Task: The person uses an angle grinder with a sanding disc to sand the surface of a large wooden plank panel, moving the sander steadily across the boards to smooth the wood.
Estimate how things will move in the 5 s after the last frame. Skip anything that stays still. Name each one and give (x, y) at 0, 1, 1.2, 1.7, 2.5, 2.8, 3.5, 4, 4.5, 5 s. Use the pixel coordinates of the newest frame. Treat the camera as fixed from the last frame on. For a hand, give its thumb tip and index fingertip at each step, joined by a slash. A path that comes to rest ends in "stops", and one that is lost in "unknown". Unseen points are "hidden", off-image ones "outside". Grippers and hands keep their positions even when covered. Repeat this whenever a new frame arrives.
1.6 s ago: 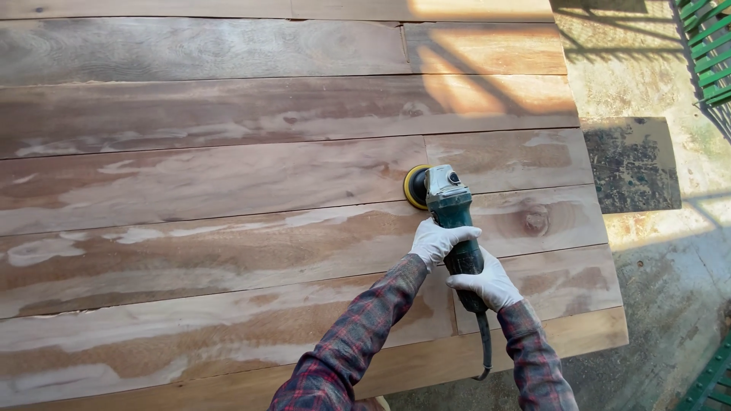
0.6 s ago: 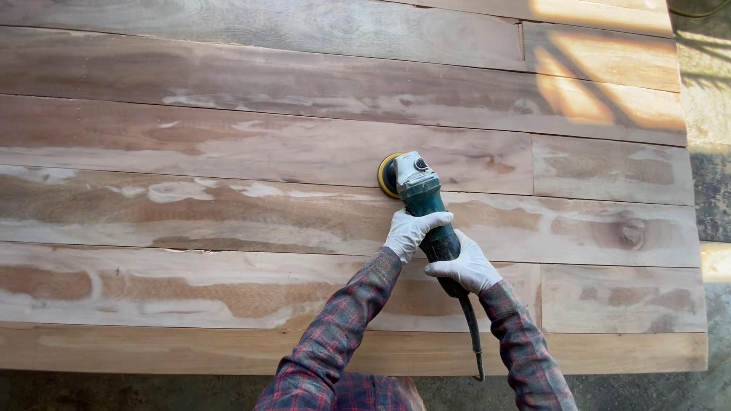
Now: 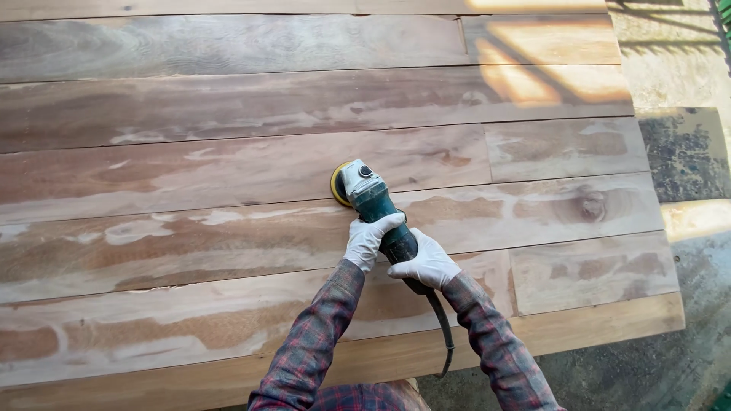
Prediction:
teal angle grinder with yellow sanding disc: (379, 210) (516, 218) (480, 224) (517, 211) (605, 208) (562, 209) (565, 213) (620, 214) (555, 229) (466, 228)
left hand: (398, 218)/(390, 212) (543, 229)/(525, 220) (504, 234)/(489, 224) (543, 220)/(525, 214) (638, 222)/(610, 222) (592, 223)/(569, 218) (599, 227)/(576, 216) (651, 229)/(619, 228) (587, 242)/(563, 231) (490, 236)/(476, 226)
right hand: (391, 272)/(398, 247) (515, 277)/(514, 250) (487, 286)/(485, 252) (524, 271)/(522, 243) (592, 262)/(592, 248) (554, 269)/(554, 248) (560, 273)/(558, 251) (603, 268)/(601, 254) (551, 288)/(549, 266) (478, 289)/(474, 256)

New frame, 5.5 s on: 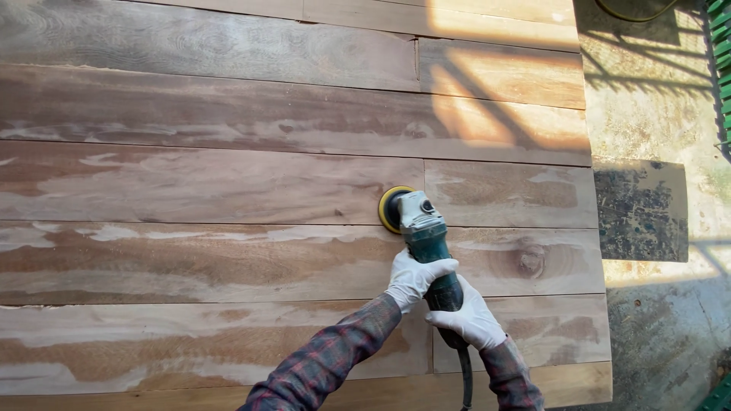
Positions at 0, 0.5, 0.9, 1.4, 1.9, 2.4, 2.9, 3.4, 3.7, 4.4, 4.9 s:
teal angle grinder with yellow sanding disc: (431, 252) (528, 220) (516, 190) (456, 177) (349, 151) (354, 158) (462, 177) (548, 187) (509, 186) (467, 175) (512, 179)
left hand: (452, 264)/(440, 250) (549, 237)/(529, 231) (538, 206)/(517, 206) (477, 189)/(463, 185) (368, 156)/(361, 154) (375, 163)/(368, 162) (483, 187)/(468, 185) (568, 201)/(544, 205) (531, 199)/(513, 196) (488, 187)/(475, 184) (531, 193)/(514, 192)
right hand: (428, 316)/(433, 281) (507, 274)/(511, 259) (498, 245)/(501, 231) (447, 237)/(451, 219) (355, 214)/(366, 192) (367, 221)/(374, 196) (457, 238)/(461, 219) (524, 239)/(529, 226) (493, 243)/(497, 224) (460, 236)/(465, 217) (495, 234)/(499, 218)

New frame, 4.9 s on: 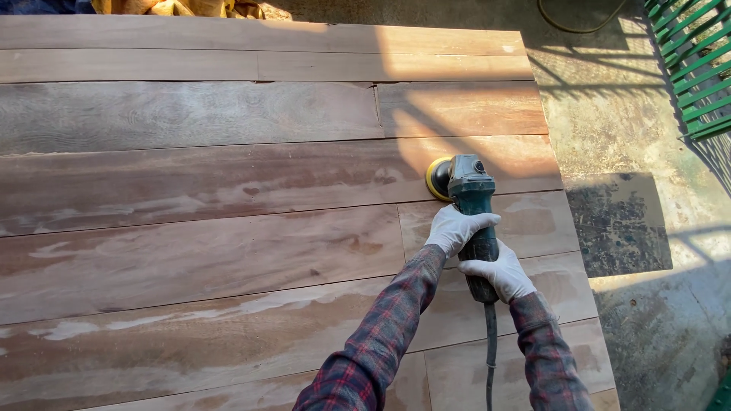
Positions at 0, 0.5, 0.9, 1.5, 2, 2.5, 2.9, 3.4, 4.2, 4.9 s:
teal angle grinder with yellow sanding disc: (474, 207) (402, 202) (469, 197) (375, 206) (443, 207) (515, 205) (440, 209) (251, 193) (244, 196) (418, 203)
left hand: (493, 220)/(479, 218) (423, 213)/(414, 207) (489, 210)/(474, 206) (397, 217)/(393, 212) (463, 217)/(450, 213) (538, 220)/(518, 221) (464, 220)/(453, 211) (275, 196)/(271, 193) (267, 198)/(265, 195) (436, 211)/(423, 207)
right hand: (464, 266)/(468, 246) (404, 267)/(410, 244) (460, 258)/(465, 243) (381, 273)/(386, 245) (441, 270)/(447, 251) (504, 265)/(506, 249) (441, 273)/(444, 251) (273, 262)/(281, 231) (264, 264)/(279, 234) (418, 266)/(422, 246)

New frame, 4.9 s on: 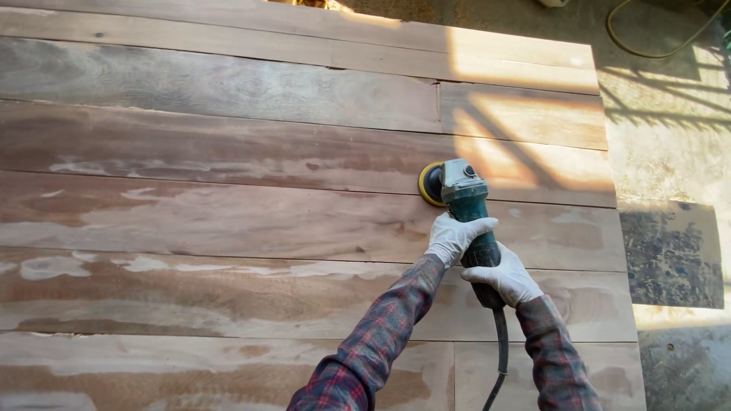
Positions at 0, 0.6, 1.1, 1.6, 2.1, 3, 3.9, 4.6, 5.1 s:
teal angle grinder with yellow sanding disc: (471, 211) (495, 221) (379, 195) (365, 192) (485, 204) (555, 216) (490, 209) (474, 211) (422, 199)
left hand: (490, 221)/(475, 216) (518, 234)/(503, 231) (400, 203)/(392, 200) (383, 200)/(377, 196) (505, 214)/(495, 211) (578, 229)/(558, 233) (511, 217)/(499, 217) (496, 224)/(483, 221) (439, 209)/(429, 206)
right hand: (466, 273)/(469, 255) (485, 282)/(491, 265) (380, 259)/(390, 238) (372, 254)/(379, 234) (485, 257)/(480, 250) (549, 267)/(542, 267) (497, 265)/(491, 255) (479, 269)/(475, 260) (434, 256)/(434, 244)

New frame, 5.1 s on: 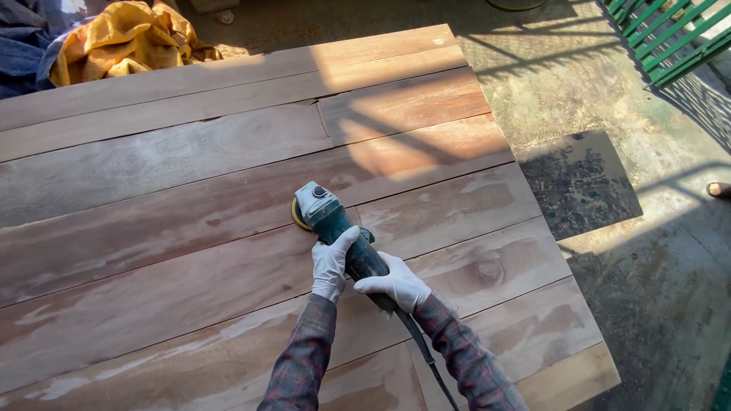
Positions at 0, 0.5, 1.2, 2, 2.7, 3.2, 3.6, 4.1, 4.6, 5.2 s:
teal angle grinder with yellow sanding disc: (335, 228) (455, 204) (567, 186) (491, 217) (388, 218) (214, 238) (55, 278) outside (104, 267) (80, 277)
left hand: (356, 232)/(349, 229) (475, 211)/(465, 210) (589, 195)/(566, 205) (515, 226)/(500, 225) (409, 225)/(397, 222) (234, 239)/(235, 237) (80, 273)/(94, 266) outside/(21, 293) (123, 263)/(135, 258) (93, 280)/(110, 271)
right hand: (358, 284)/(360, 269) (467, 257)/(462, 253) (569, 231)/(560, 234) (504, 270)/(498, 267) (407, 274)/(407, 269) (241, 292)/(253, 282) (80, 336)/(107, 321) outside/(29, 345) (121, 325)/(145, 314) (98, 337)/(123, 325)

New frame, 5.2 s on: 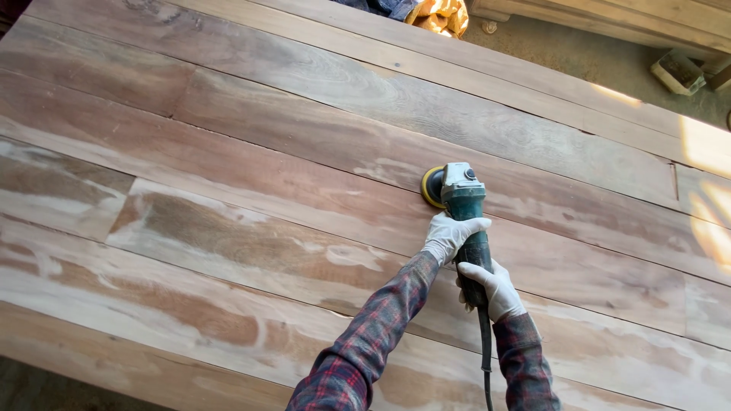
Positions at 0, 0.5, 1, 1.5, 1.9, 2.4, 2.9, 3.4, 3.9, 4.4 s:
teal angle grinder with yellow sanding disc: (466, 210) (356, 186) (350, 181) (394, 197) (316, 177) (414, 195) (349, 187) (357, 189) (439, 215) (364, 196)
left hand: (487, 220)/(473, 217) (373, 193)/(370, 192) (366, 189)/(364, 189) (409, 208)/(404, 206) (334, 187)/(333, 187) (429, 204)/(425, 205) (364, 198)/(365, 199) (372, 199)/(372, 199) (457, 228)/(447, 226) (378, 206)/(378, 206)
right hand: (465, 265)/(463, 265) (349, 238)/(355, 241) (344, 234)/(352, 234) (381, 250)/(387, 252) (307, 230)/(317, 231) (403, 247)/(407, 251) (337, 241)/(345, 241) (346, 244)/(355, 245) (423, 267)/(426, 269) (352, 251)/(360, 251)

